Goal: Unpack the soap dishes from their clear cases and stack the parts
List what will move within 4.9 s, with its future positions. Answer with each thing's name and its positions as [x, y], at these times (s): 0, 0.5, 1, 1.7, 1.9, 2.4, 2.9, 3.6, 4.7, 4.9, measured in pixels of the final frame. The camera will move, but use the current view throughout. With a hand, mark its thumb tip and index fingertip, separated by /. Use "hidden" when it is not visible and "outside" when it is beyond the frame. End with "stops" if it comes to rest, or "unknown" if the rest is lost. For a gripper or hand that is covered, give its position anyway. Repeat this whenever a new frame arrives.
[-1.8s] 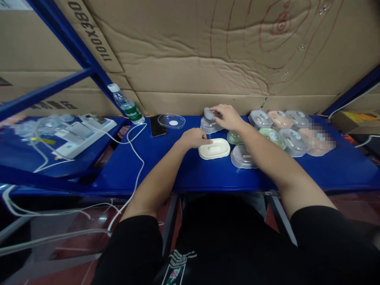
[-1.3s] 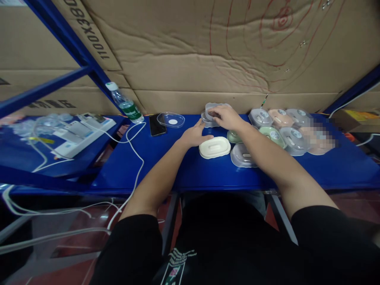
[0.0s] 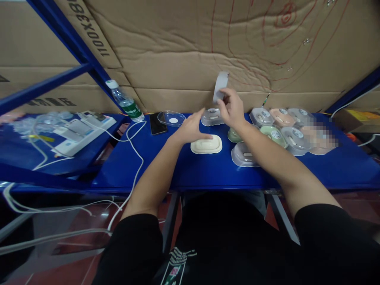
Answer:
grey soap dish body: [221, 86] [201, 112] [204, 121] [207, 140] [206, 141] [206, 141] [206, 142] [196, 133] stops
clear plastic lid: [172, 119] [172, 119] [172, 119] [172, 119] [172, 119] [172, 119] [172, 119] [171, 120] [192, 112] [194, 120]
left hand: [213, 139]/[206, 110] [205, 134]/[195, 100] [203, 139]/[201, 115] [198, 156]/[204, 137] [197, 155]/[201, 138] [196, 154]/[201, 139] [195, 155]/[200, 140] [180, 130]/[180, 124] [182, 106]/[181, 102] [186, 123]/[184, 107]
right hand: [216, 101]/[213, 90] [208, 110]/[204, 89] [215, 119]/[208, 100] [215, 149]/[206, 132] [214, 150]/[206, 132] [215, 151]/[207, 134] [214, 151]/[209, 137] [200, 140]/[202, 127] [200, 131]/[195, 97] [203, 135]/[196, 109]

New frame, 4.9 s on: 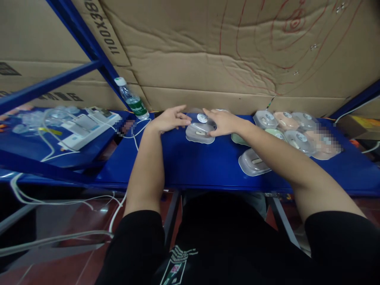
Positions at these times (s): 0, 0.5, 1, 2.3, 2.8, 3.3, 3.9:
grey soap dish body: [200, 133] [199, 133] [200, 133] [214, 138] stops
clear plastic lid: [199, 120] [199, 128] [201, 128] [203, 132] [203, 132] [204, 132] [206, 137]
left hand: [191, 122]/[189, 107] [189, 132]/[188, 130] [193, 131]/[189, 133] [194, 116]/[192, 118] [200, 123]/[200, 124] [201, 123]/[204, 126] [204, 128]/[210, 131]
right hand: [207, 135]/[200, 109] [208, 138]/[200, 122] [209, 137]/[199, 124] [260, 114]/[262, 100] [268, 122]/[268, 116] [260, 128]/[258, 122] [259, 129]/[259, 118]

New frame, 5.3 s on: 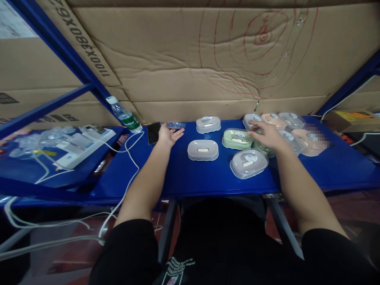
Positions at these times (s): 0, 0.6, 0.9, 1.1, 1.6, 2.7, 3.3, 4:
grey soap dish body: [203, 150] [203, 150] [203, 150] [203, 150] [203, 150] [205, 150] [172, 112] [168, 111]
clear plastic lid: [175, 126] [172, 125] [171, 125] [171, 125] [174, 126] [164, 127] stops
grey soap dish body: [208, 125] [208, 125] [208, 125] [208, 125] [208, 125] [208, 125] [205, 126] [196, 145]
clear plastic lid: [208, 120] [208, 120] [208, 120] [208, 120] [208, 120] [208, 120] [205, 121] [195, 140]
left hand: [167, 123]/[174, 122] [171, 124]/[169, 125] [172, 122]/[171, 125] [172, 122]/[171, 124] [172, 121]/[172, 123] [205, 162]/[210, 140] [187, 114]/[169, 102] [189, 111]/[164, 96]
right hand: [248, 133]/[247, 124] [248, 133]/[247, 124] [248, 133]/[246, 124] [248, 133]/[246, 124] [248, 133]/[246, 125] [248, 132]/[247, 124] [211, 133]/[207, 119] [186, 122]/[189, 121]

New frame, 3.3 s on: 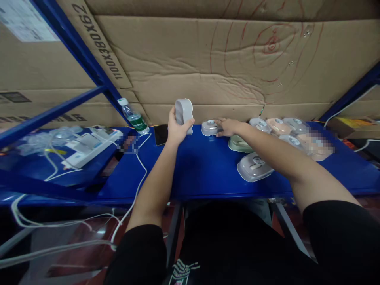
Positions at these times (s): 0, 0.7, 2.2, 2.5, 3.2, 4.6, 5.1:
grey soap dish body: [185, 115] [184, 112] [177, 109] [189, 112] [224, 126] [231, 125] [231, 125]
grey soap dish body: [211, 129] [204, 147] stops
clear plastic lid: [211, 124] [203, 142] [203, 142] [203, 142] [203, 142] [182, 114] [173, 116]
left hand: [196, 117]/[178, 105] [199, 113]/[174, 99] [198, 116]/[174, 98] unknown
right hand: [216, 136]/[213, 122] [195, 124]/[197, 124] [193, 111]/[196, 110] [192, 120]/[194, 118] [221, 132]/[221, 133] [193, 130]/[190, 129] [204, 130]/[195, 122]

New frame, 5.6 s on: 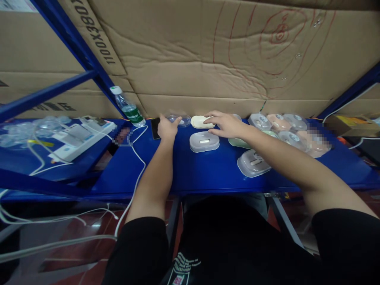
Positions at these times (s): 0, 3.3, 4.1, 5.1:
grey soap dish body: [204, 142] [172, 98] [203, 106] [231, 117]
left hand: [180, 120]/[163, 115] [190, 107]/[165, 92] [212, 125]/[185, 96] [207, 126]/[194, 104]
right hand: [209, 132]/[201, 125] [206, 124]/[202, 125] [203, 106]/[203, 104] [230, 132]/[233, 129]

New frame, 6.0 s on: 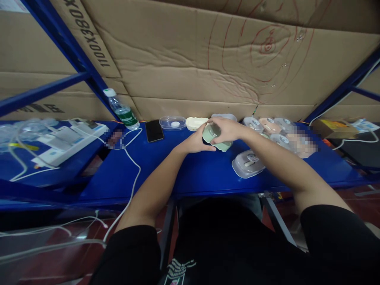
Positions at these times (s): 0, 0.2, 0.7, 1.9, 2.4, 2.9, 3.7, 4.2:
green soap dish body: [217, 138] [206, 132] [164, 110] hidden hidden [190, 118] [204, 122] [213, 113]
clear plastic lid: [217, 132] [213, 127] [202, 100] [172, 123] [171, 123] [166, 122] stops
cream soap dish tray: hidden hidden hidden hidden hidden hidden [199, 121] [188, 113]
left hand: [216, 150]/[212, 122] [214, 139]/[209, 116] [157, 102]/[167, 104] unknown
right hand: [213, 143]/[206, 125] [204, 133]/[203, 116] [189, 102]/[194, 85] [178, 125]/[179, 125] [174, 121]/[178, 121] [182, 118]/[177, 99] [199, 117]/[196, 102] [214, 118]/[215, 105]

